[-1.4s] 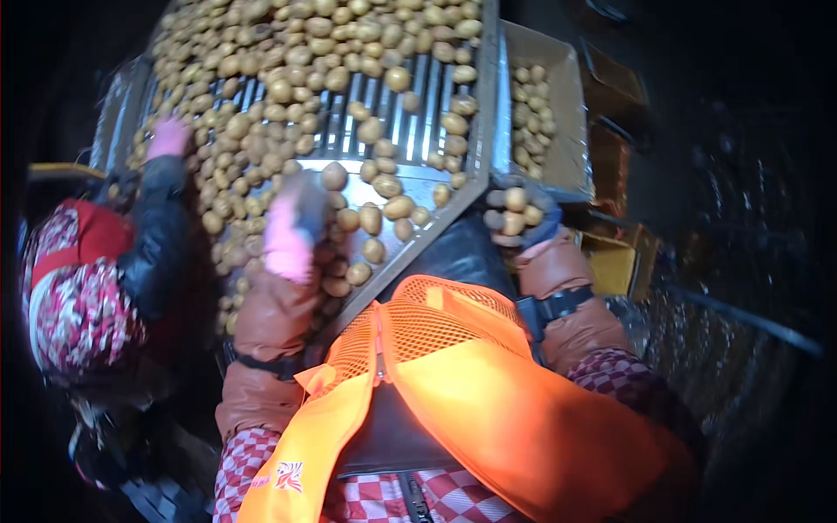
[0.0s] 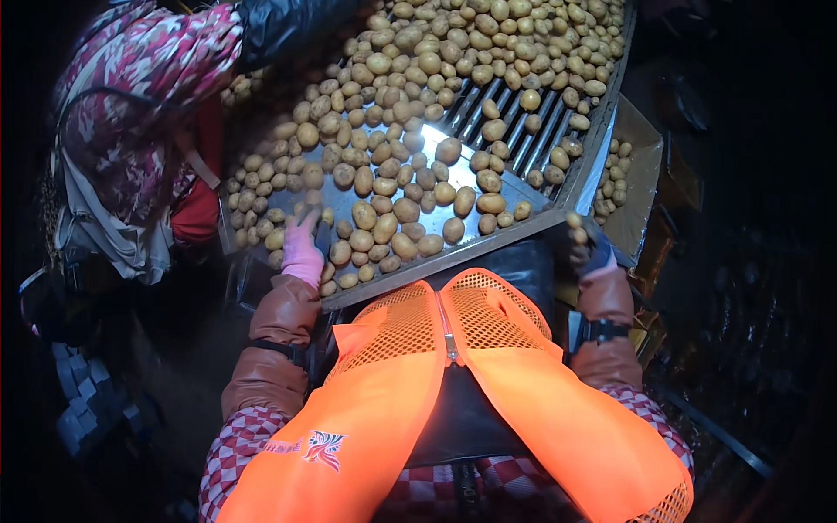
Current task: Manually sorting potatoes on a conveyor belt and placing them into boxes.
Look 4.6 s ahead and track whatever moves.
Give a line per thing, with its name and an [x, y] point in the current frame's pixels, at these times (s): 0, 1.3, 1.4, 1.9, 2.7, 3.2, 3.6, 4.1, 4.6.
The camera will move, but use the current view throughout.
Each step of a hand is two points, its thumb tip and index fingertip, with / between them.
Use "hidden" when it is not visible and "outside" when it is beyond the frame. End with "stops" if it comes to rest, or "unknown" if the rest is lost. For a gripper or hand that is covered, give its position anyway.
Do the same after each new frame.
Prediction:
large round potato: [449, 150] [449, 150] [449, 150] [449, 150] [439, 162] [443, 184] hidden hidden hidden
handful of small potatoes: hidden hidden hidden hidden [459, 182] [527, 212] hidden hidden hidden
left hand: [319, 228]/[322, 206] [347, 142]/[331, 120] [340, 161]/[328, 139] [358, 234]/[361, 214] [373, 198]/[368, 182] [355, 210]/[347, 195] [368, 210]/[364, 193] [332, 243]/[324, 227] [328, 155]/[318, 132]
right hand: [588, 224]/[576, 223] [421, 227]/[412, 205] [421, 216]/[414, 196] [406, 182]/[400, 171] [449, 171]/[438, 148] [537, 202]/[530, 193] [626, 302]/[617, 293] [490, 217]/[501, 184] [411, 159]/[407, 135]

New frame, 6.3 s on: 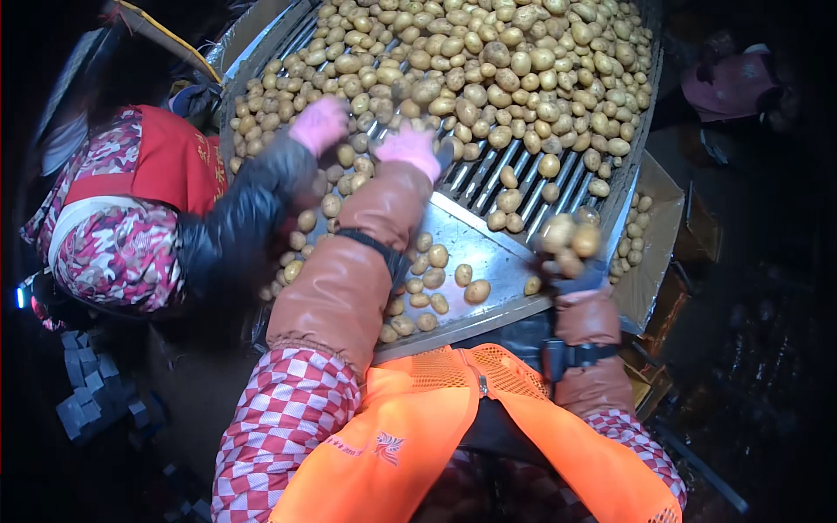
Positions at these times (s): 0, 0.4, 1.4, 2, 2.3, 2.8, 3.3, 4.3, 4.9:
large pale potato: hidden hidden hidden [450, 207] [519, 238] hidden hidden hidden hidden
handful of potatoes: hidden hidden hidden hidden hidden hidden hidden [459, 248] [508, 227]
left hand: [455, 154]/[431, 132] [413, 243]/[406, 212] [344, 285]/[326, 249] [398, 223]/[388, 200] [377, 249]/[371, 227] [398, 261]/[386, 233] [377, 304]/[383, 284] [398, 212]/[396, 191] [396, 301]/[398, 286]
right hand: [595, 238]/[580, 235] [634, 223]/[625, 217] [407, 152]/[401, 127] [455, 202]/[441, 180] [531, 226]/[519, 215] [642, 265]/[618, 248] [439, 247]/[427, 221] [463, 239]/[453, 223] [515, 205]/[511, 188]

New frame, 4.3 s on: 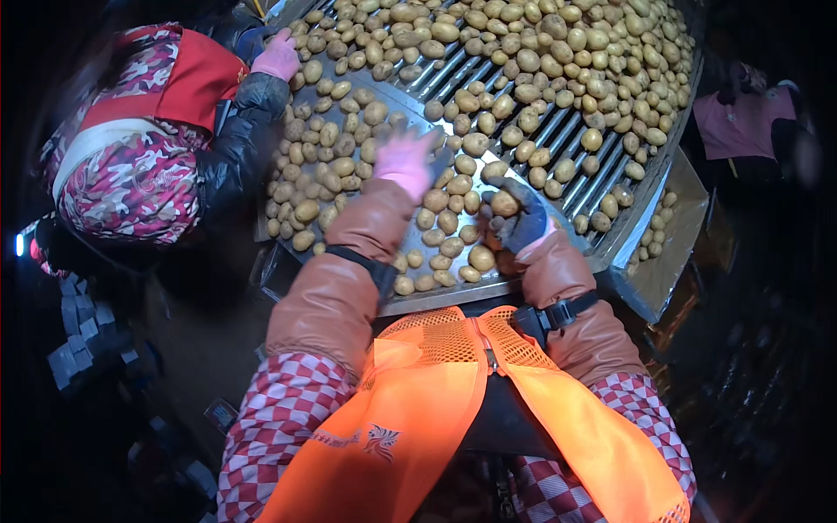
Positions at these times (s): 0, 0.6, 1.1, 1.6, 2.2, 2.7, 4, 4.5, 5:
handful of potatoes: [504, 205] [551, 195] [536, 190] [517, 184] hidden hidden hidden hidden hidden
handful of small potatoes: hidden hidden hidden hidden hidden hidden [490, 226] [507, 244] [612, 267]
left hand: [446, 159]/[447, 138] [429, 251]/[434, 236] [336, 181]/[337, 158] [409, 210]/[411, 187] [417, 266]/[437, 246] [344, 224]/[347, 207] [406, 189]/[404, 178] [466, 190]/[467, 165] [360, 226]/[353, 208]
right hand: [511, 197]/[500, 180] [563, 174]/[558, 157] [454, 150]/[448, 136] [523, 170]/[519, 176] [634, 192]/[625, 179] [454, 212]/[443, 184] [493, 195]/[472, 211] [506, 212]/[495, 200] [628, 243]/[616, 233]

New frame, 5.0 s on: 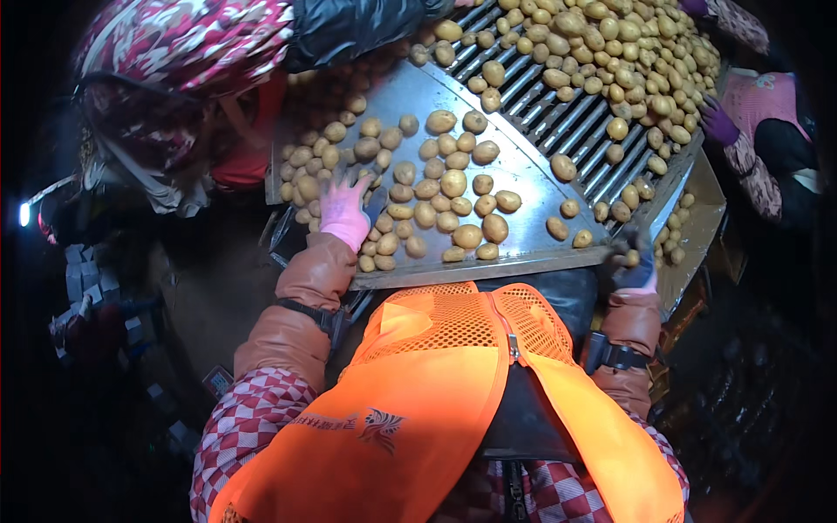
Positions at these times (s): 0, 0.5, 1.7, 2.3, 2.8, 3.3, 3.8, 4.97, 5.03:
handful of small potatoes: hidden hidden [507, 206] [620, 277] hidden hidden hidden hidden hidden
pair of yellow potatoes: hidden hidden hidden hidden hidden hidden hidden [645, 270] [658, 299]
left hand: [379, 194]/[373, 175] [354, 222]/[360, 207] [464, 163]/[469, 145] [523, 119]/[541, 108] [510, 133]/[512, 120] [447, 168]/[444, 146] [454, 174]/[445, 158] [445, 165]/[438, 149] [445, 164]/[440, 148]
right hand: [645, 235]/[633, 223] [495, 188]/[494, 164] [505, 177]/[492, 166] [636, 263]/[622, 253] [654, 339]/[660, 333] [656, 245]/[662, 236] [559, 154]/[563, 144] [662, 260]/[648, 250] [679, 293]/[664, 283]

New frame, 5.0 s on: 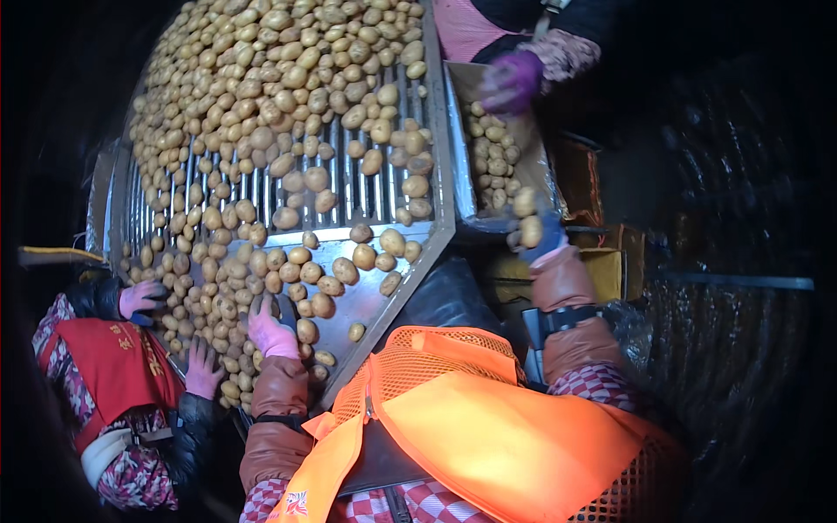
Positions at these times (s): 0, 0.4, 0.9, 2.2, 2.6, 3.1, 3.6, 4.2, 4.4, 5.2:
pair of yellow potatoes: [527, 217] [638, 243] hidden hidden hidden hidden hidden hidden hidden hidden
oblong yellow potato: hidden hidden hidden [251, 259] [420, 234] hidden hidden hidden hidden hidden
left hand: [281, 302]/[269, 295] [280, 310]/[271, 297] [298, 306]/[286, 291] [258, 264]/[253, 256] [303, 193]/[290, 183] [332, 198]/[332, 178] [385, 247]/[369, 227] [307, 290]/[300, 278] stops
right hand: [540, 192]/[520, 199] [647, 231]/[638, 228] [555, 171]/[530, 164] [344, 258]/[332, 250] [422, 213]/[405, 211] [511, 184]/[493, 179] [418, 214]/[387, 216] [418, 165]/[400, 142] [411, 181]/[394, 160] [513, 155]/[523, 140]

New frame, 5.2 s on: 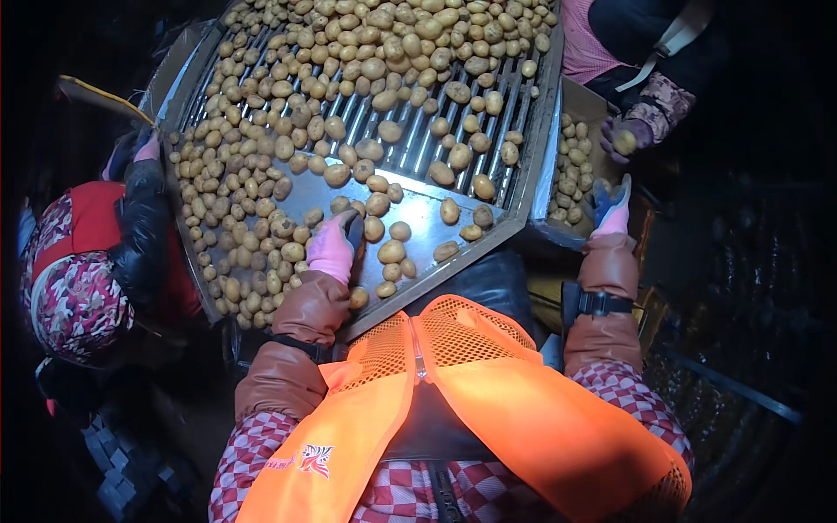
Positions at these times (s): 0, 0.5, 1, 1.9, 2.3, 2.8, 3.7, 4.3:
left hand: [358, 221]/[353, 211] [351, 203]/[344, 180] [340, 222]/[325, 204] [289, 303]/[282, 296] [276, 253]/[266, 230] [307, 296]/[307, 272] [327, 322]/[320, 305] [313, 248]/[290, 234]
right hand: [596, 176]/[604, 170] [548, 209]/[530, 202] [635, 290]/[624, 281] [450, 185]/[447, 171] [364, 262]/[346, 230] [427, 230]/[423, 216] [313, 211]/[305, 202] [389, 177]/[376, 186]

